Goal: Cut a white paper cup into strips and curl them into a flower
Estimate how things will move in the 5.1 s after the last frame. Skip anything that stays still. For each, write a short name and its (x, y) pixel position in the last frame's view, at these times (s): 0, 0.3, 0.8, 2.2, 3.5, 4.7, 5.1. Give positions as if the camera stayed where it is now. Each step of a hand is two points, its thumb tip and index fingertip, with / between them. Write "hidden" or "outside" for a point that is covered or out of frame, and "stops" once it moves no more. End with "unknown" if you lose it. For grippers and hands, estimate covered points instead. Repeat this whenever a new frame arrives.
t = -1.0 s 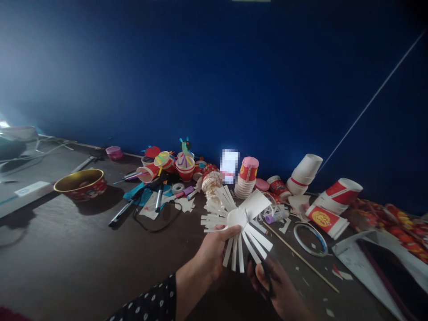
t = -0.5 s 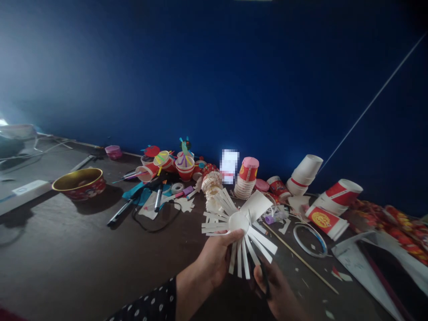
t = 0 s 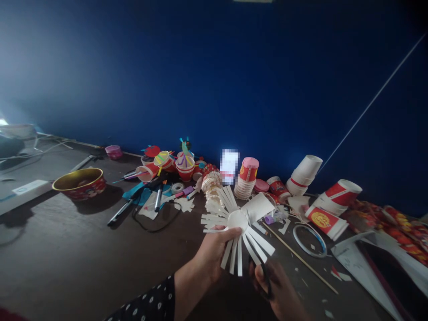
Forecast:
black-handled scissors: (262, 267) (262, 267) (264, 271) (268, 276) (270, 279) (264, 268) (264, 266)
right hand: (256, 265)/(254, 278) (257, 268)/(254, 275) (257, 267)/(254, 283) (260, 267)/(261, 280) (261, 270)/(257, 285) (262, 270)/(260, 287) (262, 269)/(255, 277)

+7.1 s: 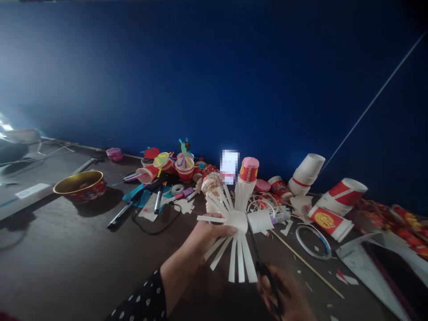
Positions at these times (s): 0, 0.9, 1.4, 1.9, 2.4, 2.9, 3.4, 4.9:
white paper cup cut into strips: (236, 223) (232, 217) (237, 227) (238, 273) (241, 266) (238, 259) (238, 260) (243, 258)
black-handled scissors: (261, 267) (265, 261) (280, 256) (286, 257) (287, 254) (291, 257) (285, 256) hidden
left hand: (237, 231)/(234, 224) (233, 223)/(229, 219) (236, 230)/(232, 228) (236, 265)/(232, 260) (252, 278)/(264, 276) outside/(263, 263) outside/(265, 257) (284, 313)/(266, 249)
right hand: (261, 274)/(261, 294) (254, 264)/(264, 283) (282, 265)/(284, 265) (294, 268)/(290, 260) (294, 264)/(290, 252) (291, 267)/(291, 255) (287, 262)/(288, 259) (265, 217)/(266, 212)

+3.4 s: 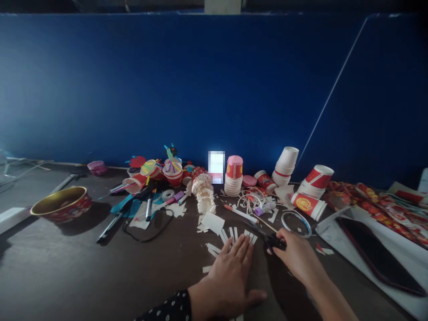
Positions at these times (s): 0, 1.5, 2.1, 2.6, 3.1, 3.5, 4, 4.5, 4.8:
white paper cup cut into strips: (231, 251) (236, 249) (246, 260) (243, 264) (244, 263) (241, 248) stops
thin wooden stick: (278, 233) (285, 237) (287, 237) (290, 240) (289, 234) (285, 253) (275, 280) (276, 289) (281, 291)
left hand: (270, 298)/(255, 245) (273, 289)/(255, 237) (249, 250)/(248, 223) (247, 283)/(258, 260) outside/(257, 256) (246, 265)/(247, 236) (240, 282)/(249, 253) (244, 280)/(247, 268) (250, 302)/(242, 279)
right hand: (275, 246)/(276, 243) (253, 209)/(254, 204) (274, 226)/(272, 229) (272, 225)/(271, 227) (276, 220)/(273, 221) (270, 234)/(263, 231) (267, 268)/(263, 272) (266, 275)/(263, 280) (266, 276)/(263, 279)

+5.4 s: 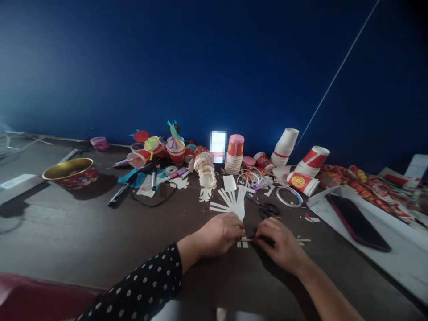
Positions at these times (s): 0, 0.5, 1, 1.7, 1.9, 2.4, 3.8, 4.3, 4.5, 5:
thin wooden stick: (270, 239) (269, 240) (266, 238) (261, 234) (262, 234) (266, 238) stops
right hand: (256, 238)/(258, 242) (250, 242)/(249, 242) (250, 243)/(247, 247) (249, 241)/(248, 248) (250, 238)/(250, 245) (250, 243)/(246, 246) (249, 243)/(251, 248) (249, 240)/(251, 247) (249, 242)/(250, 247) (252, 237)/(249, 244)

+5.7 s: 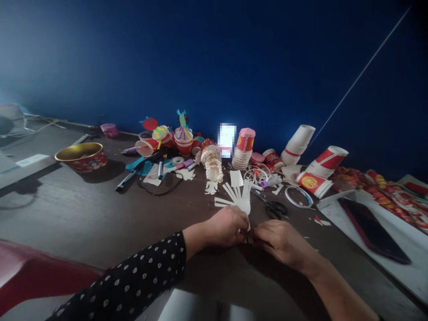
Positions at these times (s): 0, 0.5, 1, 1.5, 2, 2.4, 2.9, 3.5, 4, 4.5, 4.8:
thin wooden stick: (276, 238) (273, 235) (269, 230) (273, 233) (277, 238) (277, 242) (278, 240) (278, 242) (276, 237) stops
right hand: (255, 241)/(251, 241) (257, 237)/(255, 244) (256, 237)/(256, 245) (254, 239)/(259, 246) (253, 237)/(257, 244) (256, 236)/(257, 243) (260, 237)/(257, 242) (260, 231)/(257, 237) (255, 239)/(258, 248) (253, 237)/(256, 245) (254, 238)/(255, 245)

